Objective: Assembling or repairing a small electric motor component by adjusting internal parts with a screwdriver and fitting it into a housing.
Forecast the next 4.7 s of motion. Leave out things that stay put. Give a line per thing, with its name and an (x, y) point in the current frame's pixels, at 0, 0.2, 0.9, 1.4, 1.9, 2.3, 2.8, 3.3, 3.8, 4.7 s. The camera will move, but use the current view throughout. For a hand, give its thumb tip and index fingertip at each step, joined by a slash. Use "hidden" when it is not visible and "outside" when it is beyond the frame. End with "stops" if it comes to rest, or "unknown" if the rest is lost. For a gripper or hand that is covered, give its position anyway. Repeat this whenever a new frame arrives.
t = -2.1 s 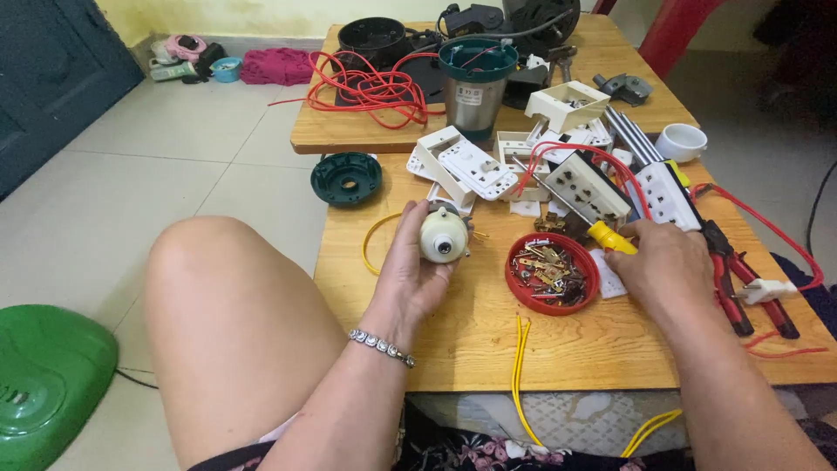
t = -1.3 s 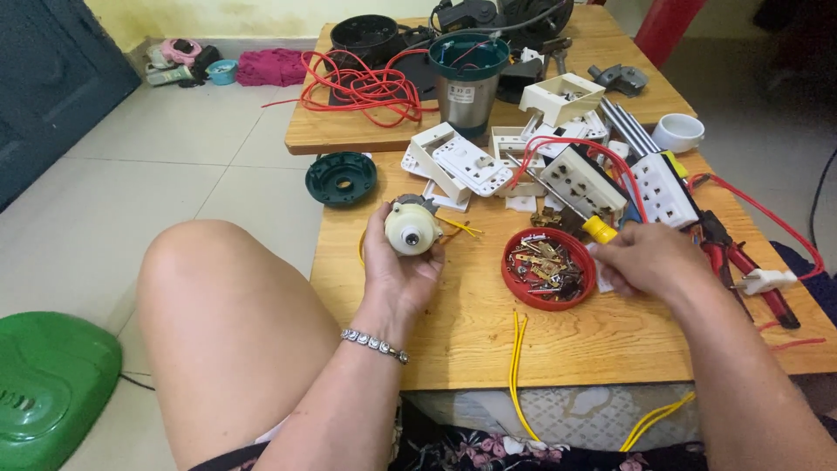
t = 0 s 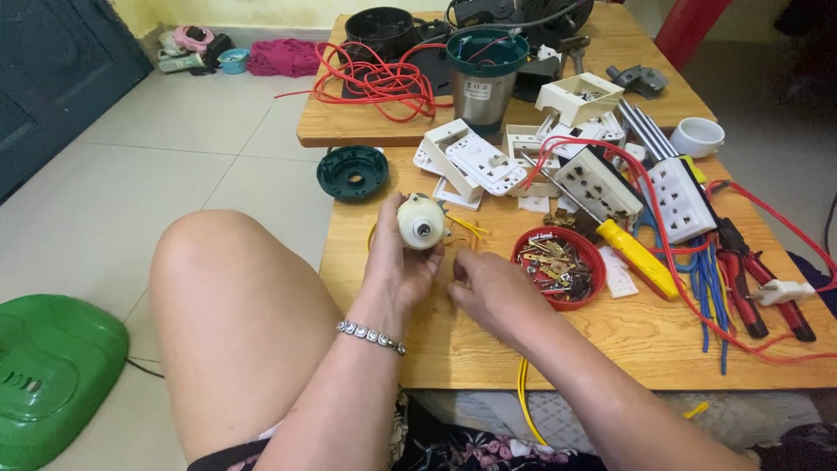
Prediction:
small electric motor with cream gear housing and yellow wires: (421, 220) (433, 219) (441, 233) (442, 234) (443, 235) stops
small orange screwdriver: (471, 249) (489, 262) (512, 268) (509, 271) (507, 275) (512, 275) (503, 281) (503, 285) (501, 282) (501, 293)
left hand: (397, 187)/(413, 204) (409, 188)/(422, 204) (438, 202)/(410, 217) (446, 205)/(410, 216) (452, 209)/(413, 212) (454, 213)/(415, 213) (454, 216)/(415, 214) (458, 217)/(418, 212) stops
right hand: (453, 291)/(462, 280) (489, 285)/(481, 242) (518, 278)/(506, 270) (512, 285)/(506, 277) (515, 280)/(498, 296) (510, 286)/(510, 281) (503, 281)/(493, 307) (494, 300)/(496, 286) (503, 281)/(491, 303) (500, 276)/(485, 279)

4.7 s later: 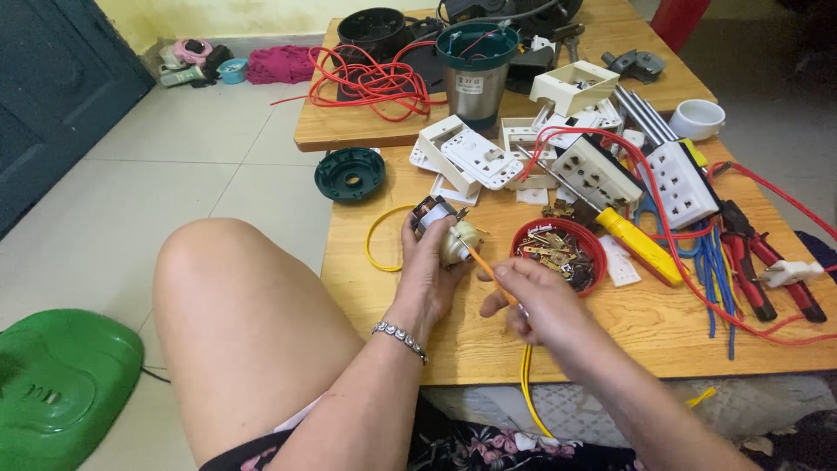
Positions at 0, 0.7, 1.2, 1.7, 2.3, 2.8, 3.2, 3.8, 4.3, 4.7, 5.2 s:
small electric motor with cream gear housing and yellow wires: (446, 232) (446, 231) (447, 232) (448, 231) (448, 230) (450, 226) (451, 226) (448, 211) (441, 223) (443, 226) (440, 229)
small orange screwdriver: (500, 284) (506, 291) (510, 288) (512, 292) (513, 291) (506, 284) (513, 289) (531, 269) (511, 257) (511, 256) (501, 267)
left hand: (456, 212)/(417, 208) (458, 212)/(419, 206) (460, 215)/(419, 207) (461, 217)/(419, 206) (452, 222)/(430, 204) (455, 220)/(430, 199) (455, 217)/(434, 199) (430, 202)/(442, 202) (436, 188)/(442, 204) (444, 196)/(422, 208) (445, 202)/(416, 213)
right hand: (498, 267)/(484, 272) (500, 269)/(495, 270) (497, 262)/(492, 268) (504, 274)/(499, 270) (511, 269)/(493, 278) (498, 272)/(487, 269) (510, 266)/(488, 272) (524, 237)/(512, 253) (504, 262)/(500, 245) (504, 262)/(499, 247) (496, 275)/(488, 256)

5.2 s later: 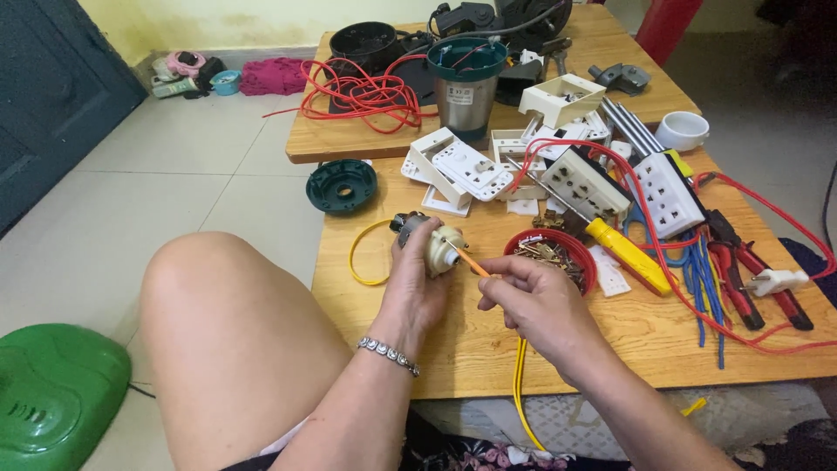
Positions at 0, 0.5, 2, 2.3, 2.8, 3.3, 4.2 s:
small orange screwdriver: (492, 280) (492, 280) (507, 304) (497, 290) (496, 286) (498, 293) (493, 294)
left hand: (436, 215)/(408, 225) (438, 214)/(405, 225) (446, 225)/(431, 220) stops
right hand: (487, 289)/(479, 269) (488, 290)/(478, 270) (504, 279)/(494, 295) (495, 280)/(476, 290) (492, 284)/(475, 288) (489, 293)/(479, 285) (483, 293)/(472, 288)

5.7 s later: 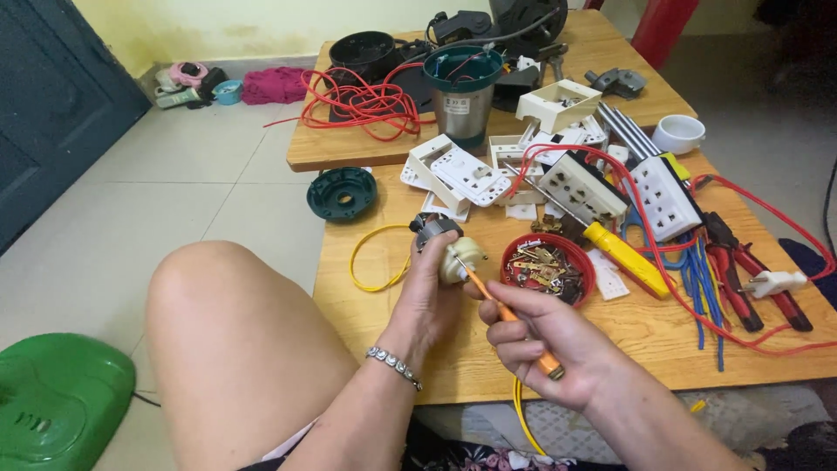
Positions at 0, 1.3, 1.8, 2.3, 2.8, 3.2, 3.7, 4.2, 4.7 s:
small orange screwdriver: (510, 318) (497, 305) (516, 327) (500, 331) (513, 315) (500, 291) (498, 286) (496, 294) (495, 306)
left hand: (451, 234)/(445, 228) (461, 242)/(448, 235) (463, 240)/(454, 234) (437, 225)/(455, 232) (421, 224)/(444, 226) (428, 223)/(443, 239) (439, 221)/(441, 231) (447, 221)/(416, 228) (446, 237)/(424, 224)
right hand: (498, 288)/(491, 302) (493, 296)/(479, 307) (504, 290)/(477, 299) (478, 312)/(458, 306) (496, 287)/(479, 281) (490, 287)/(486, 285) (496, 291)/(488, 282) (496, 297)/(490, 290) (485, 303)/(481, 303)

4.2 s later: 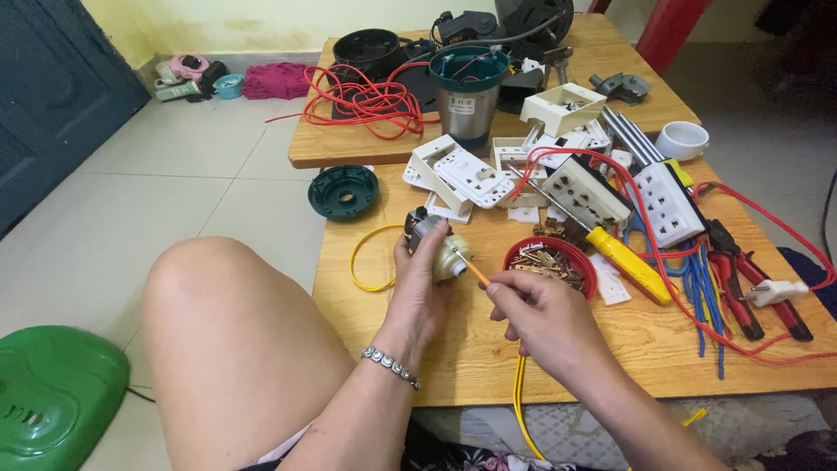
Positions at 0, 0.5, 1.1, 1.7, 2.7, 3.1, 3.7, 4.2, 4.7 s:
small electric motor with cream gear housing and yellow wires: (438, 246) (440, 243) (441, 246) (443, 247) (448, 248) (448, 248) (455, 252) stops
small orange screwdriver: (496, 292) (495, 304) (493, 304) (505, 324) (504, 330) (503, 328) (507, 336) stops
left hand: (447, 217)/(415, 224) (447, 234)/(424, 220) (450, 238)/(427, 222) (452, 240)/(430, 223) (458, 242)/(433, 222) (458, 244)/(436, 222) (464, 249)/(443, 225) (466, 251)/(441, 226) (468, 255)/(442, 228)
right hand: (496, 295)/(490, 288) (485, 301)/(480, 301) (486, 302)/(474, 310) (488, 302)/(472, 308) (492, 295)/(473, 303) (491, 295)/(467, 305) (497, 289)/(480, 295) (492, 290)/(466, 299) (482, 298)/(459, 311)

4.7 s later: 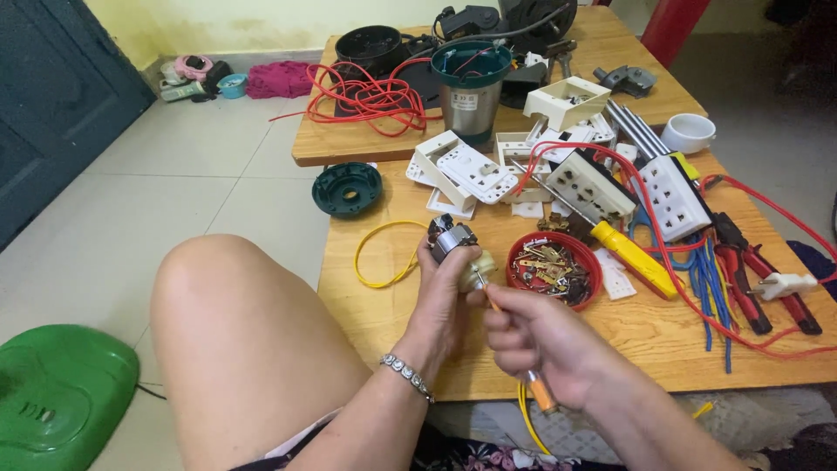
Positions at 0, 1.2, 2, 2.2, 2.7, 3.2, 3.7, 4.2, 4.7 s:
small electric motor with cream gear housing and yellow wires: (462, 253) (460, 255) (466, 256) (465, 261) (452, 256) (456, 254) (458, 253) (422, 235) (453, 241)
small orange screwdriver: (514, 339) (502, 306) (527, 350) (532, 338) (518, 275) (516, 284) (535, 315) (510, 304) (477, 294)
left hand: (472, 253)/(447, 226) (482, 254)/(436, 226) (477, 254)/(450, 235) (465, 243)/(443, 240) (432, 220)/(451, 237) (453, 231)/(451, 237) (461, 234)/(444, 236) (412, 212)/(413, 216) (458, 211)/(423, 220)
right hand: (487, 296)/(464, 310) (496, 287)/(480, 305) (500, 287)/(485, 298) (487, 284)/(474, 309) (517, 276)/(509, 278) (514, 287)/(508, 286) (511, 277)/(497, 285) (493, 301)/(512, 267) (490, 290)/(496, 231)

